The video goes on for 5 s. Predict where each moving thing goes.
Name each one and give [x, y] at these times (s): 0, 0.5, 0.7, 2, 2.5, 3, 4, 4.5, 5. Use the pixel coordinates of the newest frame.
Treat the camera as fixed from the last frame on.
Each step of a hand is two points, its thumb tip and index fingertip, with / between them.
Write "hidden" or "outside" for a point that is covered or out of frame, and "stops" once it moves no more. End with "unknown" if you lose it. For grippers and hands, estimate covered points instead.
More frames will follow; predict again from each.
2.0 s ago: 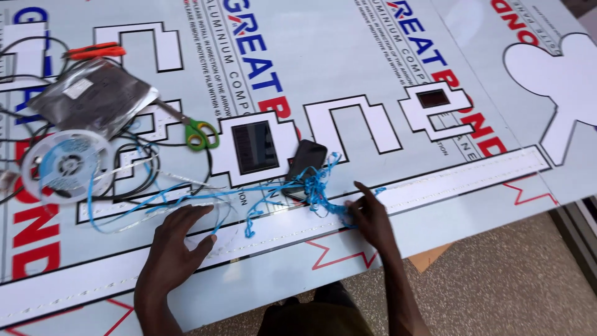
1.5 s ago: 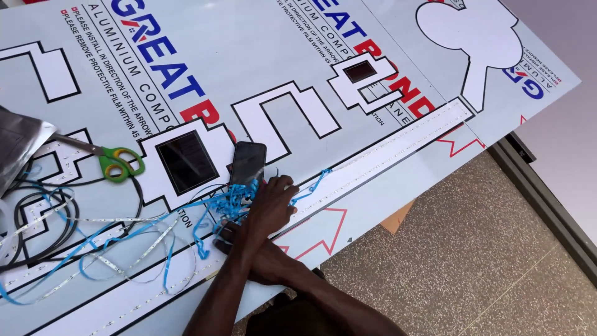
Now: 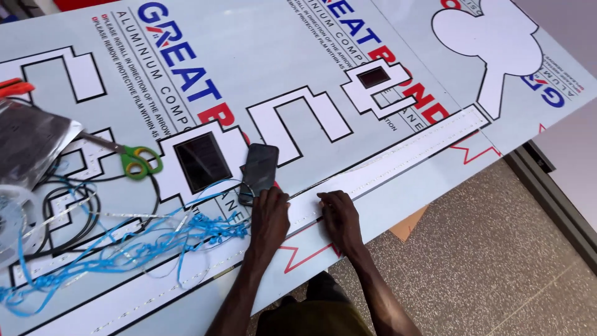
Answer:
tangle of blue backing tape: [191, 233] [191, 233] [191, 233] [191, 233] [191, 233] [191, 233] [63, 284] outside outside
white LED strip: [300, 195] [316, 196] [304, 198] [296, 206] [298, 202] [303, 200] [190, 249] [89, 277] [125, 277]
left hand: [287, 206]/[286, 200] [290, 211]/[289, 212] [275, 215]/[271, 222] [270, 218]/[267, 224] [271, 217]/[265, 223] [271, 218]/[261, 222] [111, 279]/[108, 289] outside [48, 289]/[54, 261]
right hand: [322, 204]/[318, 195] [394, 175]/[392, 165] [394, 171]/[392, 161] [399, 160]/[391, 152] [323, 208]/[336, 176] [371, 183]/[373, 157] [245, 243]/[248, 222] [218, 255]/[226, 230] [120, 321]/[118, 295]

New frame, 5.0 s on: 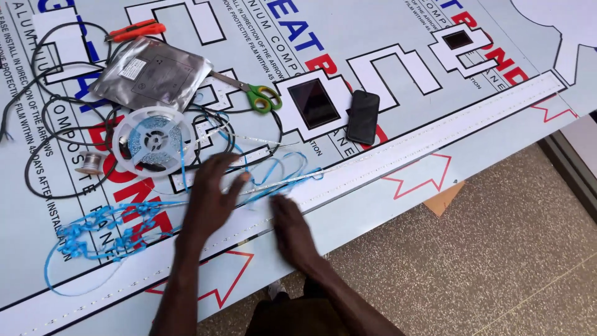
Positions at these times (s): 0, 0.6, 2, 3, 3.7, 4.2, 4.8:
white LED strip: [275, 186] [302, 177] [276, 185] [280, 198] [278, 191] [279, 196] [280, 199]
left hand: [244, 176]/[238, 159] [293, 182]/[290, 182] [216, 200]/[220, 204] [222, 222]/[220, 230] [221, 217]/[223, 214] [224, 219]/[222, 222] [227, 220]/[223, 224]
right hand: [274, 220]/[269, 200] [301, 226]/[293, 219] [336, 194]/[330, 182] [362, 182]/[361, 172] [264, 239]/[247, 230] [374, 176]/[371, 172] [373, 177]/[370, 175]

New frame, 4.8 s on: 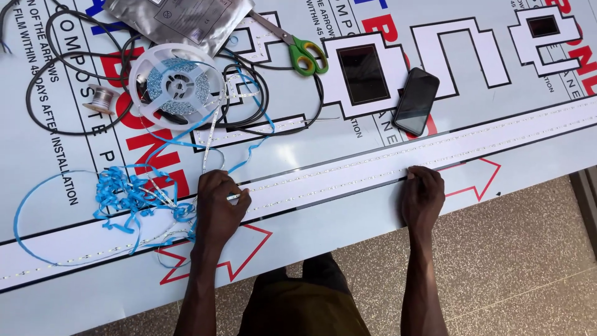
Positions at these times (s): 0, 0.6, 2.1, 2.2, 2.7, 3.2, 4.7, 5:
tangle of blue backing tape: [129, 194] [129, 194] [127, 196] [118, 201] [74, 221] outside outside outside
white LED strip: [303, 177] [288, 177] [261, 186] [243, 196] [181, 200] [195, 199] [176, 199] [136, 211]
left hand: [245, 192]/[241, 196] [246, 190]/[241, 194] [226, 199]/[212, 207] [198, 206]/[187, 207] [4, 215]/[24, 213] outside [136, 208]/[140, 210] [98, 215]/[96, 223]
right hand: [412, 175]/[409, 172] [299, 203]/[308, 169] [285, 207]/[303, 179] [263, 210]/[282, 183] [232, 219]/[246, 199] [230, 219]/[237, 202] [162, 178]/[155, 172] [77, 130]/[68, 125]

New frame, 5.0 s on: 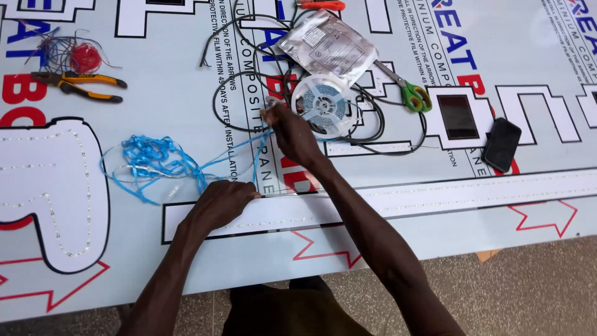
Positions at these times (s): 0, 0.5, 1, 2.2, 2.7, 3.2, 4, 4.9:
tangle of blue backing tape: [152, 157] [140, 159] [118, 174] stops
white LED strip: [289, 194] [233, 187] [169, 191] [263, 196] [266, 195] [260, 204] stops
left hand: [253, 195]/[247, 201] [159, 180]/[159, 186] [67, 187]/[81, 170] [172, 189]/[176, 200] [166, 198]/[171, 204] [154, 211]/[154, 219] [158, 214]/[154, 220] [168, 210]/[161, 219]
right hand: [272, 125]/[269, 120] [297, 167]/[300, 146] [220, 199]/[217, 191] [355, 205]/[364, 191] [363, 213]/[367, 192] [363, 212]/[364, 199] [356, 207]/[361, 198] [277, 228]/[289, 196]

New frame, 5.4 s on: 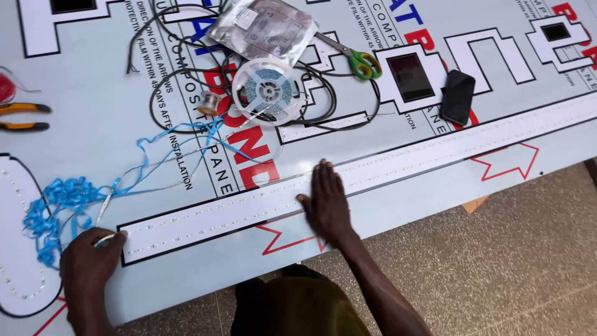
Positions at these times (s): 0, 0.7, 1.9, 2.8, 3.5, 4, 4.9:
green-handled scissors: [354, 57] [354, 57] [367, 73] [165, 253] [136, 307] [130, 306] [123, 302]
white LED strip: [229, 201] [376, 165] [376, 165] [195, 220] [213, 210] [217, 208] [221, 204]
left hand: [121, 233]/[118, 240] [308, 147]/[308, 142] [303, 141]/[306, 132] [101, 251]/[113, 238] [115, 233]/[126, 237] [115, 226]/[128, 231] [121, 228]/[131, 224]
right hand: [299, 196]/[318, 167] [319, 158]/[313, 151] [375, 86]/[375, 90] [164, 274]/[165, 256] [153, 316]/[144, 327] [153, 311]/[132, 331] [137, 311]/[126, 324]

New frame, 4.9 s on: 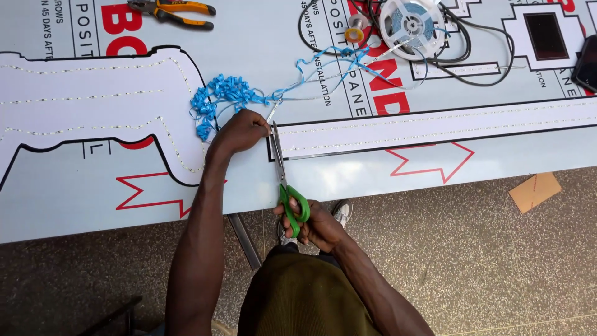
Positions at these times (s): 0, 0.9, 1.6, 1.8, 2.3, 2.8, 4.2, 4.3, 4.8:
green-handled scissors: [285, 189] [284, 188] [283, 186] [283, 184] [284, 185] [292, 187] [379, 171] [390, 159] [376, 104]
left hand: [269, 132]/[272, 132] [268, 133]/[273, 133] [268, 133]/[274, 133] [267, 133]/[273, 133] [267, 132]/[273, 132] [262, 123]/[264, 122] [278, 139]/[274, 123] [293, 141]/[292, 134] [337, 141]/[337, 137]
right hand: [293, 200]/[277, 212] [292, 200]/[275, 210] [290, 199]/[274, 210] [290, 198]/[275, 210] [290, 197]/[277, 210] [293, 206]/[283, 214] [374, 185]/[363, 175] [382, 178]/[370, 170] [392, 125]/[385, 110]

